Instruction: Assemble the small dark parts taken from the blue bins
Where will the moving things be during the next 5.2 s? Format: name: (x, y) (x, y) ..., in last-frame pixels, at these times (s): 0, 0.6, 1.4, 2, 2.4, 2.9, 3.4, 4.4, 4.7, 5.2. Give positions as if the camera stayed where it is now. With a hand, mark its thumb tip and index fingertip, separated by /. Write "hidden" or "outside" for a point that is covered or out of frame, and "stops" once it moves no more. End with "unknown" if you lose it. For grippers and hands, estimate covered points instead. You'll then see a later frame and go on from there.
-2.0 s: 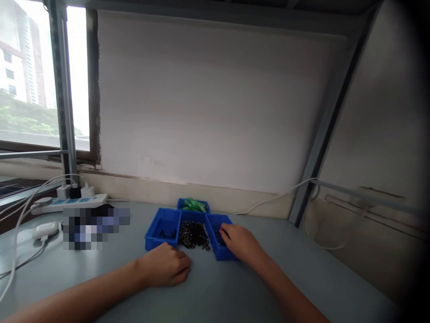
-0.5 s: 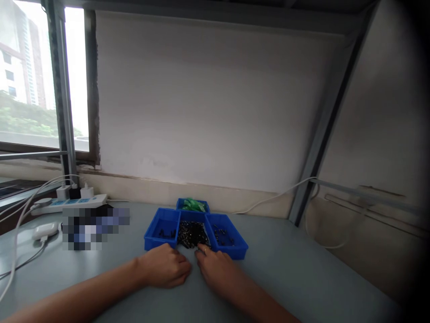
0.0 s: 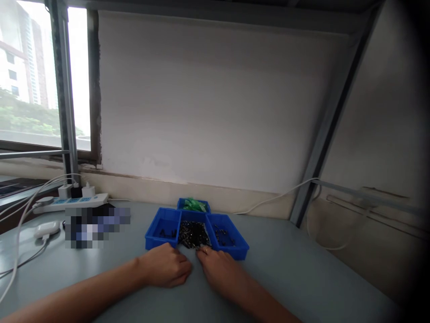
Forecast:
small dark bolt with nut: hidden (195, 252) (192, 259) stops
left hand: (186, 272)/(180, 274) (186, 273)/(181, 275) (187, 269)/(182, 269) (188, 268)/(180, 270) (188, 267)/(181, 269) (188, 267)/(181, 269) (186, 268)/(182, 269) (187, 264)/(182, 265) (187, 265)/(181, 267) (187, 267)/(182, 269)
right hand: (208, 260)/(199, 260) (204, 263)/(196, 264) (198, 265)/(195, 269) (195, 263)/(195, 269) (194, 266)/(195, 268) (195, 266)/(197, 269) (197, 264)/(198, 270) stops

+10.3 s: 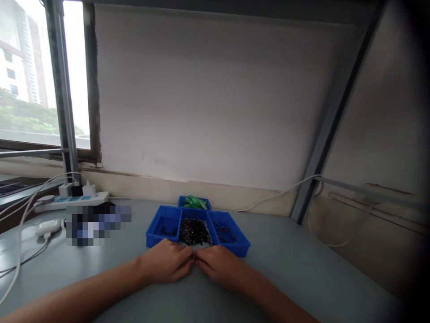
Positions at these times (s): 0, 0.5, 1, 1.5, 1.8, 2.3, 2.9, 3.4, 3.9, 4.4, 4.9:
left hand: (190, 263)/(186, 263) (192, 264)/(189, 263) (194, 265)/(188, 262) (189, 266)/(185, 264) (189, 264)/(187, 263) (187, 263)/(185, 263) (186, 255)/(185, 256) (185, 256)/(181, 258) (186, 257)/(180, 257) (185, 265)/(182, 265) (185, 264)/(182, 266)
right hand: (198, 261)/(199, 268) (198, 259)/(199, 268) (198, 260)/(197, 269) (198, 262)/(200, 271) (199, 260)/(198, 262) (199, 273)/(195, 271) (199, 267)/(193, 265) (212, 231)/(215, 233) (208, 238)/(206, 237) (204, 250)/(203, 253) (204, 250)/(201, 251)

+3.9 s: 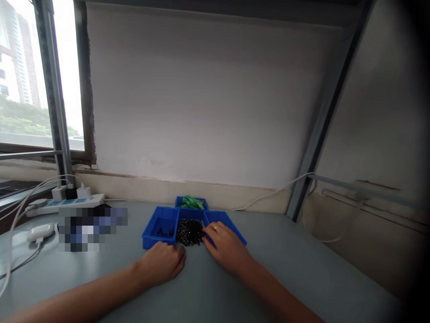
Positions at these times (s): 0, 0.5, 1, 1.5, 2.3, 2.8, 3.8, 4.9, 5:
small dark bolt with nut: hidden hidden (194, 249) (193, 250) (191, 257) (189, 258) (190, 257) (190, 254) (191, 253)
left hand: (183, 257)/(178, 258) (182, 265)/(179, 266) (182, 265)/(180, 266) (182, 266)/(180, 267) (185, 265)/(179, 266) (186, 267)/(179, 268) (185, 265)/(181, 264) (189, 260)/(183, 260) (188, 259)/(183, 260)
right hand: (205, 238)/(203, 236) (201, 250)/(200, 253) (202, 250)/(198, 251) (197, 248)/(198, 250) (196, 257)/(196, 260) (193, 264)/(194, 267) (195, 262)/(197, 266) (195, 259)/(196, 265) (195, 257)/(197, 264)

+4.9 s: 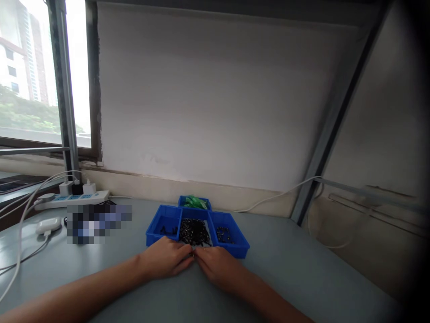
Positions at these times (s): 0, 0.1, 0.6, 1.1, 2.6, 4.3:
dark smartphone: (89, 212) (89, 212) (89, 212) (89, 212) hidden (77, 184)
small dark bolt with nut: (193, 253) (194, 252) (193, 255) (206, 236) hidden hidden
left hand: (191, 259)/(186, 259) (191, 259)/(185, 259) (190, 261)/(185, 261) (154, 199)/(154, 199) unknown
right hand: (197, 258)/(198, 265) (198, 257)/(200, 264) (198, 261)/(200, 266) (209, 239)/(209, 242) (218, 231)/(217, 233) (217, 232)/(217, 240)

